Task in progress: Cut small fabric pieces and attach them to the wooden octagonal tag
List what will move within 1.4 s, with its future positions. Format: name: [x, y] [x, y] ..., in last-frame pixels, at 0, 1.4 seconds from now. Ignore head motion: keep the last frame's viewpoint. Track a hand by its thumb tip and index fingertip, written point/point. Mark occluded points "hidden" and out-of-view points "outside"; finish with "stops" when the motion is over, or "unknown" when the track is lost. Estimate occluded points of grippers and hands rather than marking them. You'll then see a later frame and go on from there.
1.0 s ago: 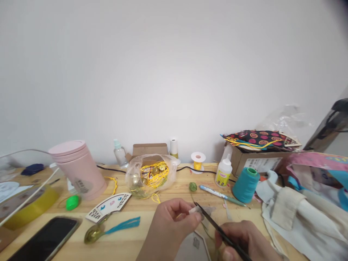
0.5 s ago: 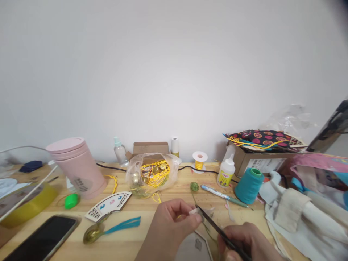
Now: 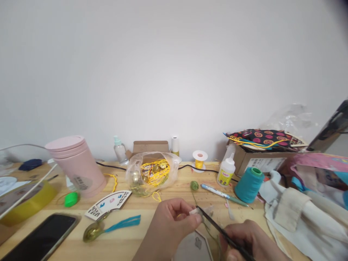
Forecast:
black scissors: [226, 236] [243, 225]
small white fabric piece: [197, 213] [219, 230]
left hand: [202, 215]/[192, 221] [227, 245]/[224, 235]
right hand: [223, 255]/[236, 260] [224, 230]/[225, 213]

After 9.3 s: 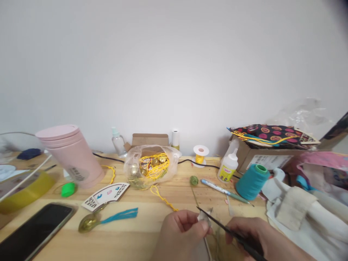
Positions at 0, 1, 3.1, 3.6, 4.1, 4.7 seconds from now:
black scissors: [233, 234] [247, 228] hidden [233, 242] [241, 235] [251, 227]
small white fabric piece: [203, 218] [223, 233] [205, 217] [205, 219] [206, 225] [213, 234]
left hand: [214, 220]/[209, 229] [235, 244]/[227, 242] [208, 218]/[209, 226] [209, 220]/[207, 225] [214, 229]/[209, 235] [222, 236]/[212, 242]
right hand: outside/[230, 255] [226, 238]/[223, 219] unknown

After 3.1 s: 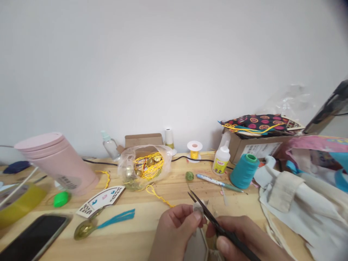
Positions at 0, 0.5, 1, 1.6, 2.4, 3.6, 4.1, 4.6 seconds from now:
black scissors: hidden [224, 231] [232, 224] [241, 215] [233, 215] hidden [224, 234] [223, 233]
small white fabric piece: [198, 210] [198, 213] [199, 218] [206, 225] [214, 223] [188, 198] [199, 210] [198, 210]
left hand: [201, 212]/[204, 219] [201, 213]/[201, 218] [206, 221]/[202, 228] [214, 227]/[206, 234] [225, 231]/[217, 229] [189, 200]/[189, 201] [202, 211]/[202, 217] [202, 210]/[202, 217]

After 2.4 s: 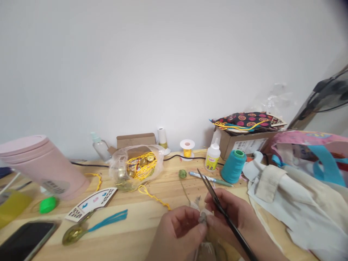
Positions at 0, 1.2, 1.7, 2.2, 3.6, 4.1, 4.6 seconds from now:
black scissors: [221, 208] hidden [212, 226] [212, 226] [217, 226] stops
small white fabric piece: [203, 217] [179, 195] [189, 206] [189, 206] [189, 213] stops
left hand: [212, 224]/[206, 222] [180, 197]/[180, 198] [192, 206]/[193, 212] [192, 206]/[193, 213] [193, 211]/[192, 219] [192, 211]/[190, 221] [194, 214]/[193, 222]

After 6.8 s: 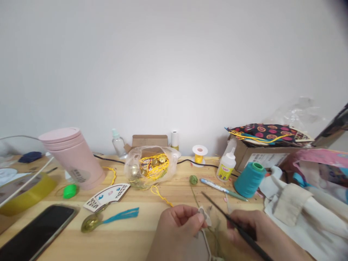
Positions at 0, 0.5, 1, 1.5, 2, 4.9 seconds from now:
black scissors: [236, 225] [240, 225] [243, 216] [243, 211] [238, 221] hidden
small white fabric piece: [204, 216] [219, 237] [219, 227] [211, 217] [215, 226] [200, 210]
left hand: [207, 214]/[206, 223] [224, 239]/[218, 246] [226, 237]/[223, 231] [216, 220]/[219, 230] [224, 231]/[225, 236] [206, 208]/[203, 214]
right hand: [221, 231]/[238, 241] [225, 242]/[219, 220] [221, 218]/[223, 207] [225, 212]/[224, 204] [217, 223]/[220, 211] unknown

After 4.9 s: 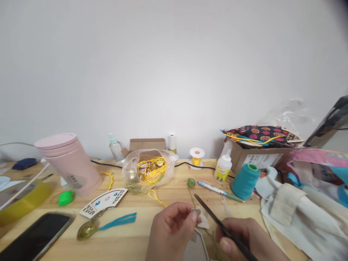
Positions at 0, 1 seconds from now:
left hand: [202, 210]/[199, 217] [194, 215]/[194, 227]

